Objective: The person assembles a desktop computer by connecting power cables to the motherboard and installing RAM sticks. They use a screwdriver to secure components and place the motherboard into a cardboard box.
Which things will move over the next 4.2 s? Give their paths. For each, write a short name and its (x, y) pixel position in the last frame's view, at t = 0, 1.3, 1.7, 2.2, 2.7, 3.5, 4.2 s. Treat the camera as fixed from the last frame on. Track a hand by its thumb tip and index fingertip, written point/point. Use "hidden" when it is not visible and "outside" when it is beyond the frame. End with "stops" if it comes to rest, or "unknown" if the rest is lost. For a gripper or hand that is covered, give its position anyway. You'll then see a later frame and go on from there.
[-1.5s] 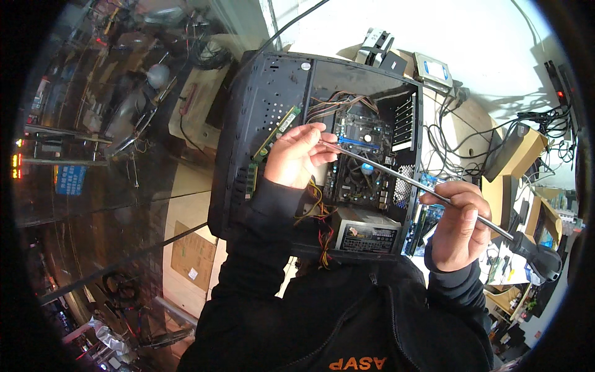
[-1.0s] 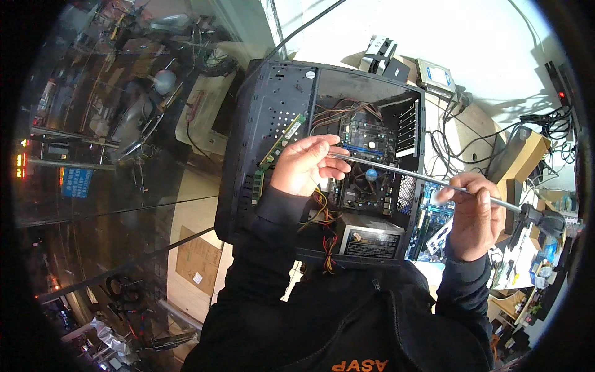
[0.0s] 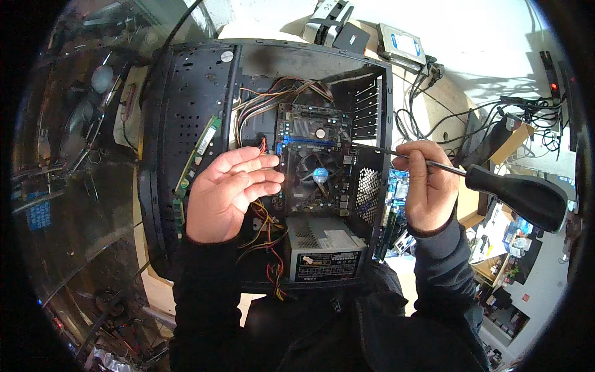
long screwdriver with black handle: (457, 171) (446, 164) (444, 164) (443, 170) (440, 168) (533, 270) (425, 236)
left hand: (244, 171)/(258, 150) (243, 179)/(256, 151) (224, 160)/(245, 149) (203, 152)/(229, 148) (215, 157)/(231, 146) (237, 190)/(254, 191) (377, 276)/(379, 271)
right hand: (417, 154)/(409, 151) (404, 151)/(404, 145) (402, 149)/(398, 145) (400, 155)/(397, 149) (392, 155)/(389, 149) (500, 263)/(487, 258) (413, 246)/(413, 244)

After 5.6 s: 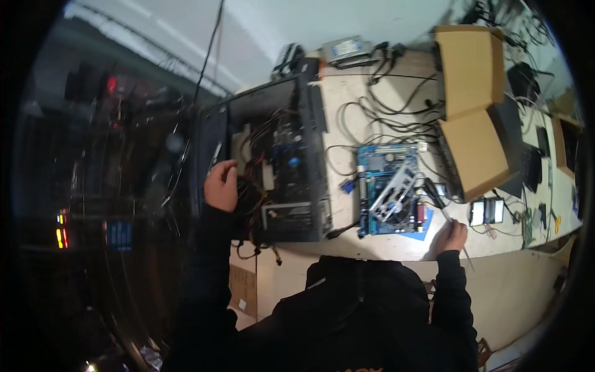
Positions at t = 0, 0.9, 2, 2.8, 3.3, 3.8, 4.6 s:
left hand: (237, 170)/(237, 164) (270, 168)/(264, 163) (280, 166)/(282, 164) (280, 166)/(283, 162) (278, 164)/(281, 160) (280, 169)/(277, 162) (281, 171)/(278, 167)
right hand: (451, 228)/(454, 221) (303, 225)/(295, 217) (305, 228)/(298, 218) stops

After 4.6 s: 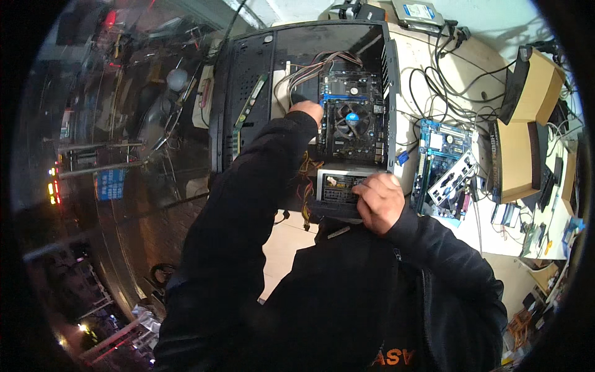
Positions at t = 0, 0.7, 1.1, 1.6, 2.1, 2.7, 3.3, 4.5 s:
power cable with white connector: (306, 210) (306, 210) (318, 227) (308, 251) (327, 223) (313, 218) stops
orange and yellow power cable with black connector: (282, 218) (282, 218) (282, 218) (282, 218) (284, 192) (280, 200) hidden (296, 228)
left hand: (318, 122)/(314, 117) (325, 216)/(306, 196) (326, 222)/(330, 214) (318, 236)/(328, 222) (278, 199)/(277, 195) (273, 217)/(271, 210) (304, 167)/(305, 154) (281, 148)/(284, 143)
right hand: (363, 201)/(358, 191) (369, 185)/(365, 180) (357, 224)/(349, 217) (328, 259)/(323, 240) (342, 236)/(344, 221) (343, 225)/(341, 208) (347, 207)/(343, 196) (325, 160)/(324, 155)

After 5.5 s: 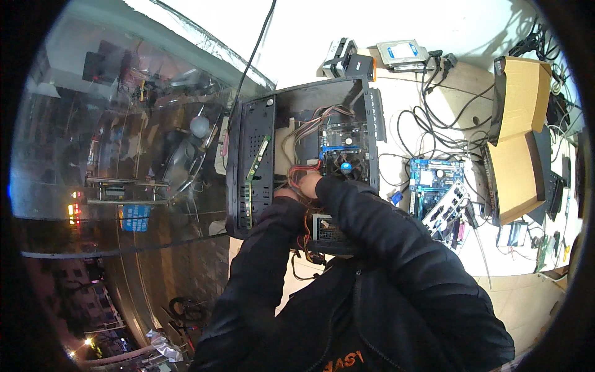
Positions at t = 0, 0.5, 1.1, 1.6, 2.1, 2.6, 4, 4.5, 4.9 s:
yellow and black CPU power cable: (303, 193) (306, 182) (314, 187) (321, 194) (329, 185) (329, 181) (330, 200) (345, 196) (347, 196)
left hand: (306, 192)/(296, 187) (307, 182)/(304, 179) (303, 171)/(308, 176) (317, 170)/(315, 179) (330, 187)/(330, 164) (323, 183)/(328, 176) (326, 200)/(328, 198) (341, 204)/(341, 196) (342, 204)/(340, 196)
right hand: (308, 187)/(308, 186) (302, 182)/(302, 180) (306, 180)/(320, 177) (325, 199)/(324, 193) (329, 192)/(333, 186) (366, 259)/(362, 253) (364, 250)/(360, 243) stops

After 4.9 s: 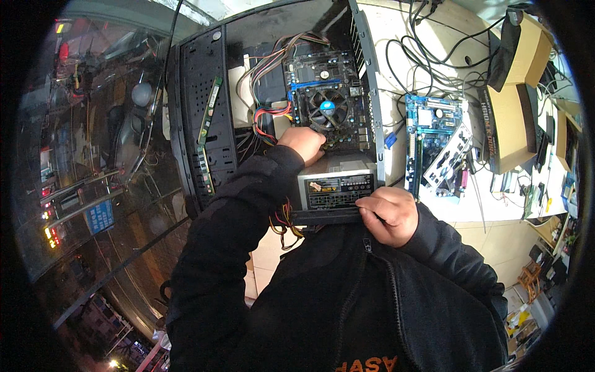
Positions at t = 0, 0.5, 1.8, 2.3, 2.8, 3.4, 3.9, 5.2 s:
silver I/O shield plate: (447, 157) (447, 157) (447, 157) (447, 157) (447, 157) (447, 157) (447, 157) (422, 124)
left hand: (319, 154)/(315, 145) (321, 152)/(315, 142) (320, 161)/(323, 151) (310, 151)/(309, 145) (315, 155)/(315, 146) (315, 152)/(311, 149) (312, 145)/(311, 140) (355, 172)/(345, 161)
right hand: (366, 210)/(363, 205) (366, 208)/(363, 203) (363, 210)/(362, 204) (363, 211)/(361, 204) (363, 211)/(361, 205) (360, 212)/(358, 205) (370, 208)/(368, 201) (433, 135)/(436, 129)

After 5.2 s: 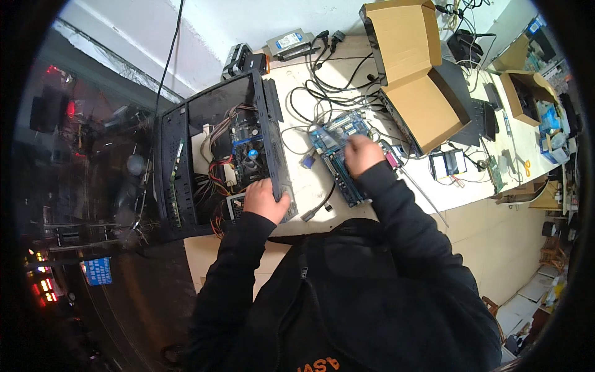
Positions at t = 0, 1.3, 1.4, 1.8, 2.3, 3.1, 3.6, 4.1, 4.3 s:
blue motherboard with fan: (354, 155) (353, 166) (353, 168) (437, 144) (419, 108) (418, 116) stops
silver I/O shield plate: (333, 142) (346, 142) (346, 144) (442, 126) (418, 94) (411, 116) stops
open cardboard box with lid: (415, 77) (415, 77) (415, 77) (415, 77) (415, 77) (415, 77) (393, 93) (405, 97) (401, 96)
left hand: (283, 193)/(274, 187) (281, 189)/(270, 186) (282, 189)/(271, 186) (277, 195)/(268, 191) (268, 203)/(261, 195) (260, 206)/(258, 198) (261, 208)/(258, 198) (297, 170)/(283, 152) (328, 131)/(313, 115)
right hand: (348, 148)/(352, 144) (352, 181)/(370, 141) (357, 184)/(374, 143) (452, 166)/(442, 121) (444, 117)/(414, 92) (416, 126)/(421, 108) (433, 99)/(436, 100) (449, 121)/(448, 126) (451, 136)/(445, 142)

